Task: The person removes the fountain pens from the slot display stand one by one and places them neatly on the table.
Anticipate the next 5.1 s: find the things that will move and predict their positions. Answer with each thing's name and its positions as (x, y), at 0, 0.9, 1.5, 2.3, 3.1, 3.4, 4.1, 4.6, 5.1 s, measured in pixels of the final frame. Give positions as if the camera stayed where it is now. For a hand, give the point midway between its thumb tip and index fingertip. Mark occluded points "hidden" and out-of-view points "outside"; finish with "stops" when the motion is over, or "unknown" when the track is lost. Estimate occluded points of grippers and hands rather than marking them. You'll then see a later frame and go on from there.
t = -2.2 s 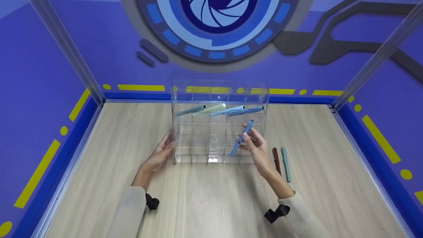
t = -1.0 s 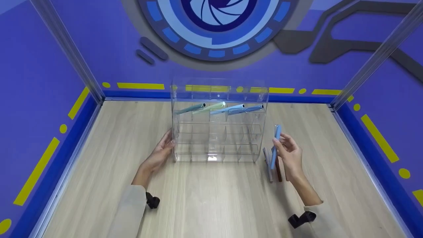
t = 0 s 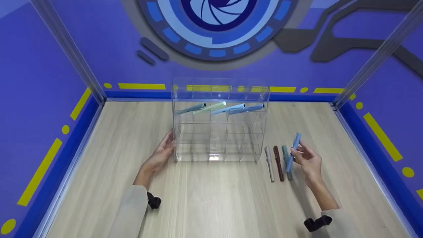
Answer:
medium blue fountain pen: (293, 153) (297, 159) (297, 162) (295, 162) (297, 166) stops
right hand: (296, 147) (299, 154) (300, 158) (297, 160) (294, 147) (281, 137) (266, 112) (258, 108) (256, 110)

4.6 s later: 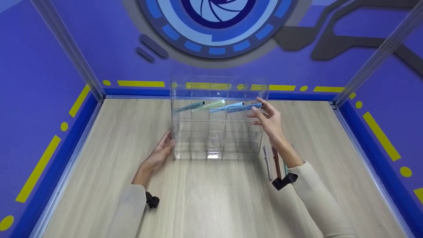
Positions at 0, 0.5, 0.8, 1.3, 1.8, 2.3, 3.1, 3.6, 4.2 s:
medium blue fountain pen: (245, 108) (245, 107) (255, 106) (271, 107) (278, 115) (281, 122) (288, 132) (289, 137) (293, 143)
right hand: (257, 106) (255, 108) (262, 107) (278, 106) (286, 110) (290, 115) (291, 128) (292, 133) (298, 140)

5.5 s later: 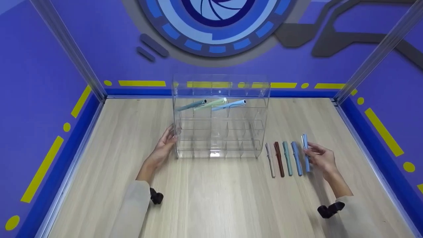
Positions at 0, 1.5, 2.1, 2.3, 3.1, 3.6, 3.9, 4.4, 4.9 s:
right hand: (306, 149) (308, 154) (306, 146) (302, 142) (288, 134) (276, 125) (265, 123) (253, 118) (246, 108)

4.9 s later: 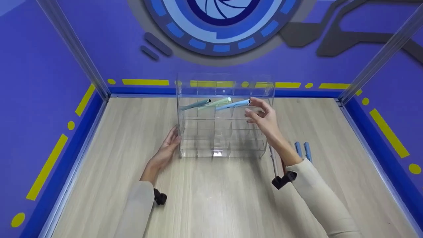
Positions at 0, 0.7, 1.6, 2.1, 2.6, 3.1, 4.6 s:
pale sky-blue fountain pen: (233, 105) (234, 105) (238, 104) (248, 107) (258, 113) (272, 121) (301, 139)
right hand: (250, 108) (238, 106) (245, 106) (260, 105) (269, 112) (276, 116) (303, 133)

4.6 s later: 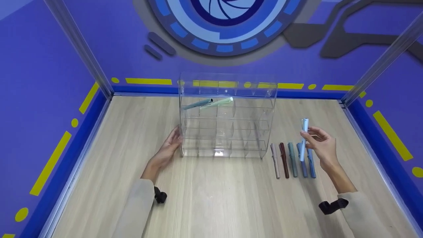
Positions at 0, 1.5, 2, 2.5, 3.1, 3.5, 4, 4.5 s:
pale sky-blue fountain pen: (303, 139) (322, 160) stops
right hand: (305, 134) (322, 156) (321, 157) (322, 157) (325, 153) (311, 142) (291, 130) (261, 117)

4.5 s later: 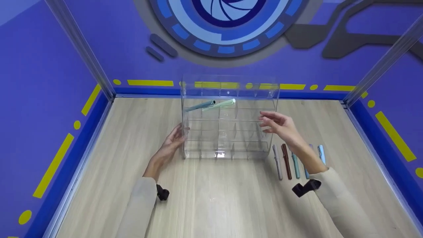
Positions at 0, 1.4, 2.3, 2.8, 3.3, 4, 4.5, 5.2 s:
pale mint-green fountain pen: (219, 105) (219, 106) (229, 104) (245, 103) (257, 107) (268, 121) (278, 127) (292, 140)
right hand: (264, 118) (227, 105) (238, 104) (257, 104) (270, 103) (279, 114) (287, 120) (298, 131)

